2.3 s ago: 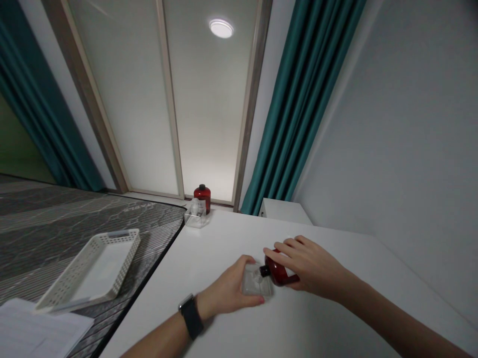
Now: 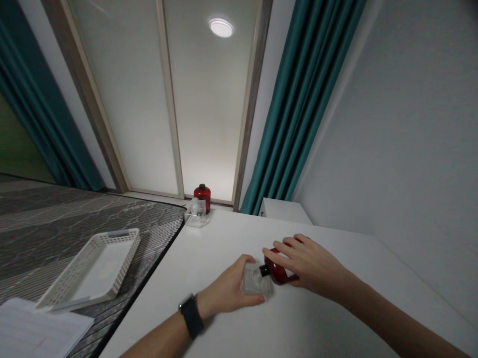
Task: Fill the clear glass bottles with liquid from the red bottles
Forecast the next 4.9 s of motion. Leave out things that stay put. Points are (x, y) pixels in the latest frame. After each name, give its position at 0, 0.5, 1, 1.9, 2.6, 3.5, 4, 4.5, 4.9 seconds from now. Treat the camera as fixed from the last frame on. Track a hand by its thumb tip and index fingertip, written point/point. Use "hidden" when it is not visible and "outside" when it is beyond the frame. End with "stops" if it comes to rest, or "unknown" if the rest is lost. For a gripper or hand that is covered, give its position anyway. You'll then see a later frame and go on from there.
red bottle with black neck: (282, 266) (282, 266) (280, 269) (275, 251) (269, 246) stops
clear square glass bottle: (256, 278) (256, 278) (255, 279) (246, 278) (244, 274) (244, 273) (246, 275) (248, 279) (249, 280)
left hand: (261, 303)/(257, 266) (261, 303)/(257, 266) (260, 303)/(257, 267) (249, 297)/(246, 267) (249, 292)/(245, 262) (250, 289)/(245, 262) (249, 293)/(247, 263) (252, 299)/(250, 266) (249, 287)/(252, 264)
right hand: (284, 279)/(264, 252) (286, 277)/(265, 253) (282, 282)/(263, 253) (273, 256)/(277, 230) (280, 275)/(271, 253) (271, 302)/(256, 276) (272, 275)/(259, 262) (270, 294)/(251, 274) (262, 274)/(258, 265)

